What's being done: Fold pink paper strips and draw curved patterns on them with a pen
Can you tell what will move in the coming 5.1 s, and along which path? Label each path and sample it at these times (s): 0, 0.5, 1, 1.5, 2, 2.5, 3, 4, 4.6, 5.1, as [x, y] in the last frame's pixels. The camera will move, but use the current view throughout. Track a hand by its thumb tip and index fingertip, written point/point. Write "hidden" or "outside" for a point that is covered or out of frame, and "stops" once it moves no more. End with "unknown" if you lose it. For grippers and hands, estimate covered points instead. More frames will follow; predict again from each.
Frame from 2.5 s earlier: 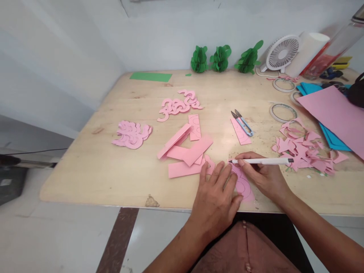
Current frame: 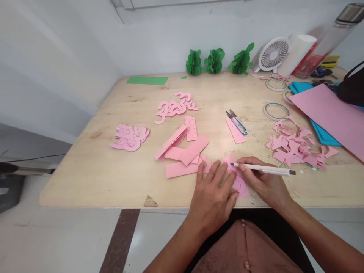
white pen: [263, 168] [265, 171] [269, 174] [272, 177] [273, 180] [274, 182] [274, 183] [269, 173] stops
right hand: [240, 167]/[236, 166] [242, 168]/[238, 167] [245, 169]/[241, 169] [248, 172]/[243, 171] [248, 174]/[244, 173] [249, 176]/[244, 175] [248, 177]/[244, 179] [246, 173]/[241, 177] stops

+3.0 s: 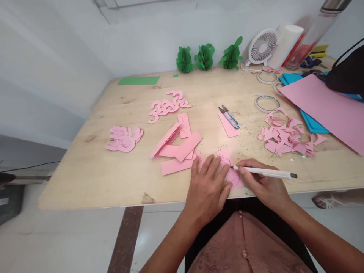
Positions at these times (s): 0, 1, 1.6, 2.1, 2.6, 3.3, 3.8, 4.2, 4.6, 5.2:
white pen: [264, 172] [260, 163] [261, 160] [260, 161] [261, 161] [263, 165] [265, 167] [266, 169] [269, 172] [274, 178]
right hand: [240, 168]/[236, 170] [238, 165]/[234, 169] [239, 162]/[236, 168] [239, 163]/[235, 168] [239, 163]/[235, 168] [240, 164]/[237, 170] [242, 166]/[238, 170] [243, 167]/[240, 172] [245, 169]/[241, 173] [247, 173]/[244, 175]

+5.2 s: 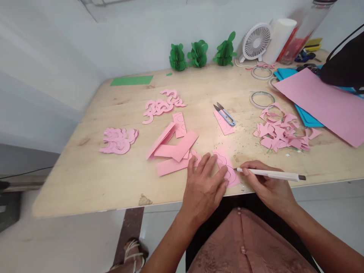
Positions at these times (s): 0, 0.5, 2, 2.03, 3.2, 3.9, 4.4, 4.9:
white pen: [270, 174] [272, 176] [276, 193] [275, 195] [267, 190] [266, 191] [267, 190] [270, 188]
right hand: [243, 170]/[240, 173] [245, 172]/[242, 174] [246, 182]/[239, 176] [246, 182]/[238, 177] [241, 185]/[237, 188] [241, 186]/[237, 189] [242, 185]/[239, 189] [244, 183]/[241, 187]

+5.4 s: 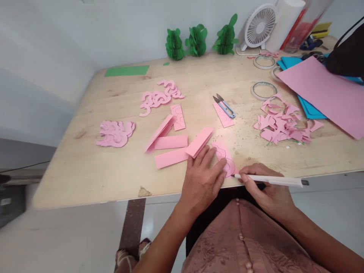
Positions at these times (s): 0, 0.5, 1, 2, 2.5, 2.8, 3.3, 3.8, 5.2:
white pen: [270, 179] [273, 178] [274, 176] [274, 175] [272, 172] [271, 171] [273, 171] [272, 171] [262, 191]
right hand: [243, 175]/[241, 178] [245, 173]/[242, 176] [247, 171]/[244, 175] [248, 167]/[245, 172] [246, 165]/[244, 169] [246, 165]/[244, 168] [247, 165]/[244, 167] [247, 165]/[245, 169] [242, 175]/[232, 167]

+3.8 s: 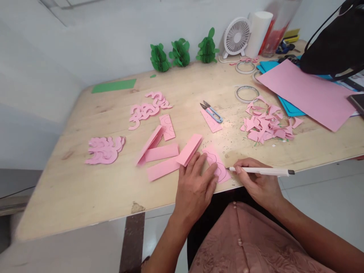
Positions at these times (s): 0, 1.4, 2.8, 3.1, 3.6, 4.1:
white pen: [260, 171] [251, 192] [234, 181] [230, 180] [226, 178] [226, 179]
left hand: [214, 175]/[217, 168] [214, 177]/[216, 166] [215, 177]/[215, 164] [215, 177]/[214, 163] [215, 177]/[214, 161] [214, 180]/[210, 161]
right hand: [236, 167]/[235, 172] [232, 178]/[222, 172] [222, 170]/[212, 162] [221, 168]/[210, 160] [216, 170]/[208, 159] [218, 169]/[207, 159]

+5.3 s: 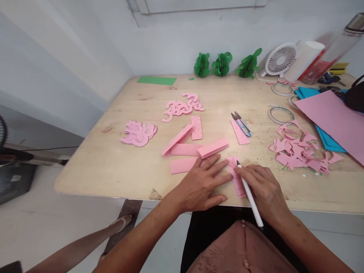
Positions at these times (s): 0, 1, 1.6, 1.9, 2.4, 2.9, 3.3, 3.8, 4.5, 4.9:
white pen: [250, 194] [266, 175] [261, 175] [261, 176] [262, 177] [260, 177] [265, 178] [261, 177] [263, 181] [265, 182]
right hand: [244, 181]/[233, 169] [241, 167]/[240, 169] [239, 168]/[236, 169] [239, 169]/[236, 169] [239, 169]/[237, 170] [238, 169]/[236, 169] [241, 169]/[238, 170] [238, 169]/[236, 170] [241, 171]/[238, 171] [241, 172]/[240, 172]

